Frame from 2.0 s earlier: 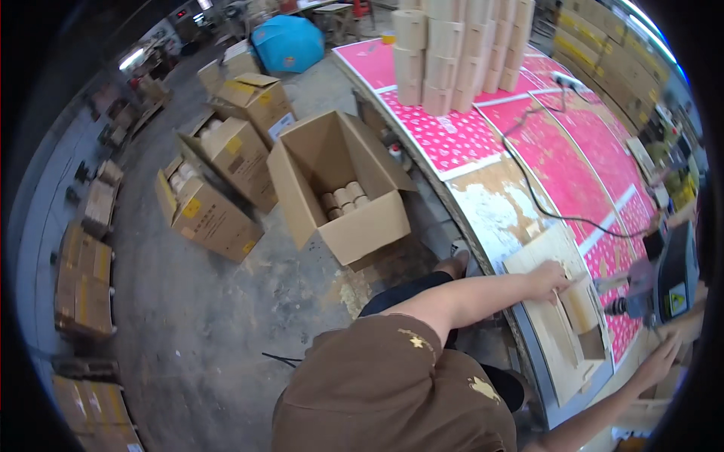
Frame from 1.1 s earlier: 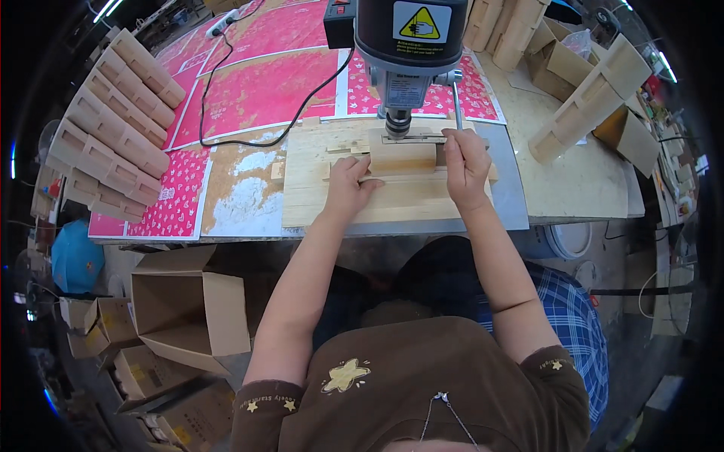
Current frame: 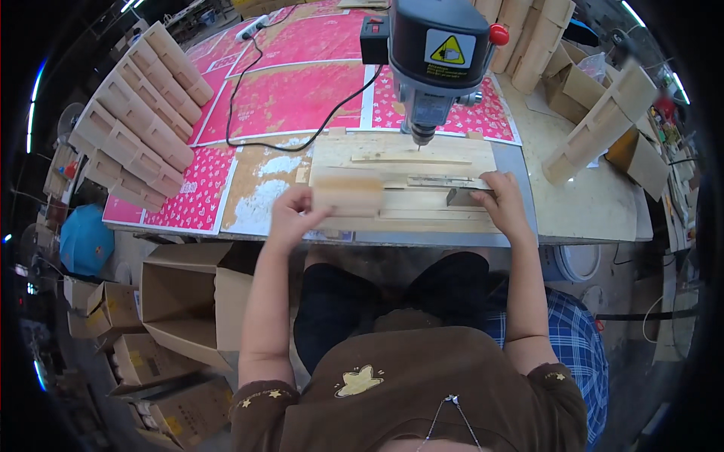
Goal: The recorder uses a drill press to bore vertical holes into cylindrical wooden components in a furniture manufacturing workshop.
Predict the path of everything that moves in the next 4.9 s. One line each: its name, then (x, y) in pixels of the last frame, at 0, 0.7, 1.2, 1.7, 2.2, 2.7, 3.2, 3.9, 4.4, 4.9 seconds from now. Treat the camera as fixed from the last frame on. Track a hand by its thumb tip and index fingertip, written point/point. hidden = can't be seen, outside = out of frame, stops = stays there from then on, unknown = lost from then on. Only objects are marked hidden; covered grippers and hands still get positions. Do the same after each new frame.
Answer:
slotted wooden cylinder: (347, 194) (383, 206) (412, 168) (400, 167) (400, 167) (400, 167) (422, 168) (421, 168) (421, 168) (332, 197)
wooden jig with metal guide: (436, 200) (436, 210) (446, 180) (443, 178) (444, 179) (443, 178) (461, 178) (462, 180) (462, 180) (429, 205)
drill press lever with red knob: (496, 43) (496, 43) (496, 43) (496, 43) (495, 110) (482, 127) (496, 71) (488, 118) (497, 41) (497, 41)
left hand: (329, 205)/(320, 197) (363, 185)/(359, 202) (394, 210)/(379, 175) (379, 200)/(375, 171) (377, 199)/(375, 173) (378, 197)/(374, 176) (397, 198)/(395, 168) (396, 199)/(394, 170) (408, 196)/(398, 172) (315, 199)/(308, 203)
right hand: (475, 195)/(481, 181) (466, 203)/(472, 187) (460, 174)/(465, 153) (495, 92)/(506, 72) (501, 111)/(498, 103) (479, 148)/(477, 145) (497, 33)/(499, 46) (489, 127)/(490, 133) (480, 109)/(483, 97) (465, 198)/(469, 180)

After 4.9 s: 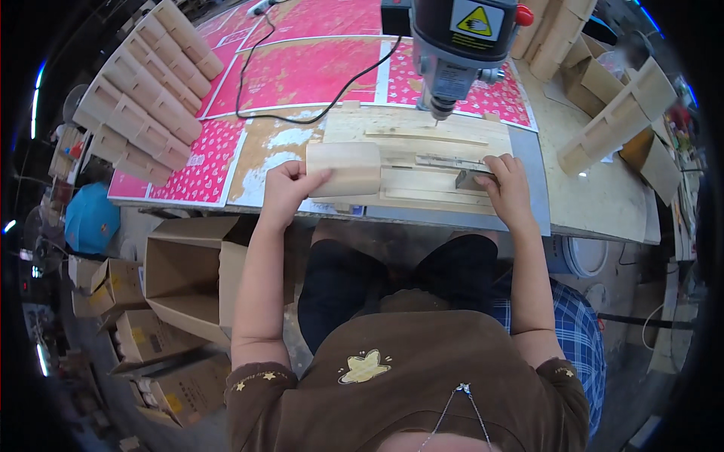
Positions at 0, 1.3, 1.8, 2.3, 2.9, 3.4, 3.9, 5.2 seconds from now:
slotted wooden cylinder: (344, 169) (383, 185) (422, 192) (437, 143) (416, 144) (414, 144) (419, 143) (435, 147)
wooden jig with metal guide: (443, 184) (452, 194) (464, 198) (472, 159) (458, 157) (457, 157) (459, 157) (475, 161)
drill press lever with red knob: (521, 21) (521, 21) (521, 21) (521, 21) (522, 11) (509, 95) (513, 95) (523, 68)
left hand: (326, 171)/(319, 175) (364, 168)/(359, 184) (403, 180)/(396, 190) (415, 180)/(401, 144) (395, 173)/(391, 141) (394, 173)/(389, 145) (396, 172)/(388, 142) (414, 174)/(410, 151)
right hand: (480, 179)/(485, 161) (482, 186)/(487, 169) (470, 192)/(473, 172) (479, 154)/(483, 133) (528, 8)/(525, 3) (512, 115)/(510, 112) (520, 107)/(518, 110) (523, 49)/(527, 64)

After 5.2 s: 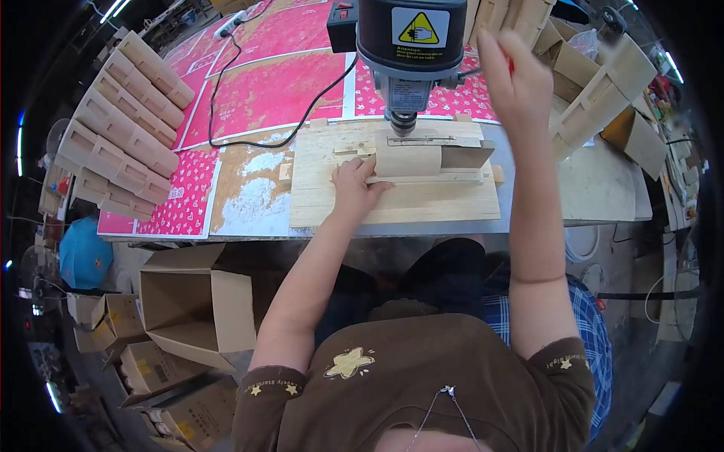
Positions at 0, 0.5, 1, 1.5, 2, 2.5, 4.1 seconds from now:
slotted wooden cylinder: (407, 156) (410, 154) (281, 200) (158, 216) (62, 182) (71, 169) (79, 185)
wooden jig with metal guide: (449, 165) (448, 165) (400, 257) (361, 256) (337, 242) (341, 225) (384, 216)
drill press lever with red knob: (484, 68) (478, 17) stops
left hand: (388, 186)/(382, 163) (395, 182)/(385, 159) (252, 201)/(257, 195) (152, 221)/(135, 225) (55, 179)/(46, 184) (72, 163)/(53, 171) (56, 183)/(46, 182)
right hand: (482, 47)/(490, 62) (459, 150)/(464, 130) (461, 216)/(461, 207) (466, 216)/(463, 202) (460, 220)/(460, 199) (466, 222)/(469, 201) (482, 231)/(485, 215)

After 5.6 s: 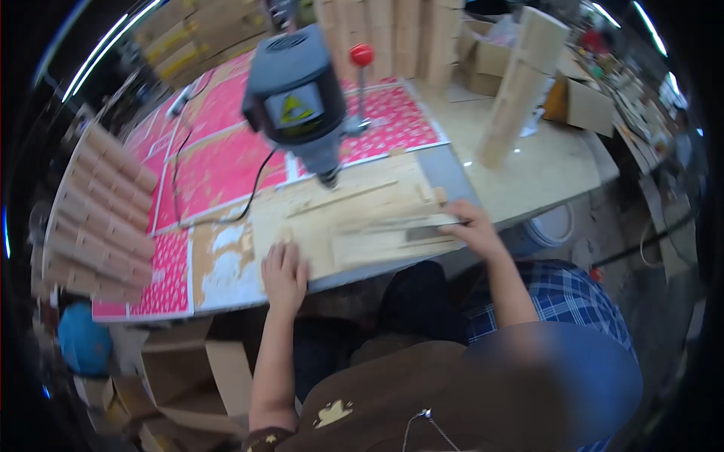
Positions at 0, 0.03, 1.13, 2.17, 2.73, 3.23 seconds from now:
wooden jig with metal guide: (398, 236) (401, 236) (396, 235) (375, 247) (389, 228) (382, 239)
slotted wooden cylinder: (541, 40) (541, 40) (521, 45) (307, 268) (331, 259) (326, 262)
left hand: (297, 259)/(285, 243) (305, 265)/(294, 247) (327, 267)/(288, 229) (287, 268)/(267, 258) (304, 254)/(283, 253) (302, 262)/(283, 254)
right hand: (448, 231)/(444, 217) (442, 230)/(438, 217) (536, 63)/(566, 34) (402, 226)/(404, 204) (406, 214)/(404, 195) (402, 225)/(402, 206)

